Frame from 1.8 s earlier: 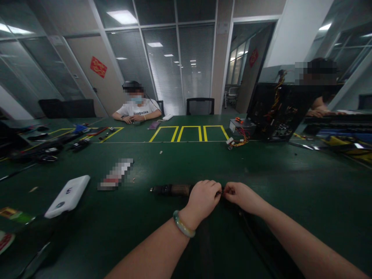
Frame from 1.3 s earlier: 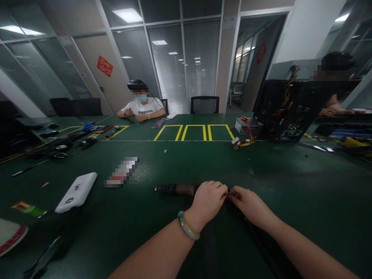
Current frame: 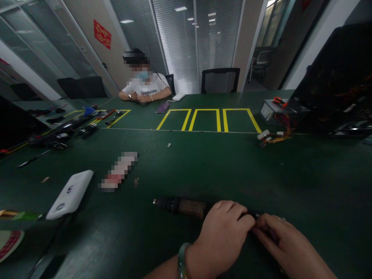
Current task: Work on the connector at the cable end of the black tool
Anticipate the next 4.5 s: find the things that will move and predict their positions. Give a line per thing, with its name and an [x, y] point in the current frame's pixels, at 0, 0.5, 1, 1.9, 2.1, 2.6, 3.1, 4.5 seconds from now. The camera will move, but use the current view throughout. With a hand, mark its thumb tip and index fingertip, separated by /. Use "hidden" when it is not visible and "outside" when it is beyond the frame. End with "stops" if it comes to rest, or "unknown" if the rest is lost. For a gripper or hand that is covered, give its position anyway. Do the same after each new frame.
right hand: [254, 229]/[257, 234] [254, 228]/[257, 234] [255, 227]/[256, 232] [262, 238]/[260, 238] [261, 234]/[259, 235] [261, 233]/[260, 233] [262, 233]/[261, 234] [260, 231]/[259, 232]

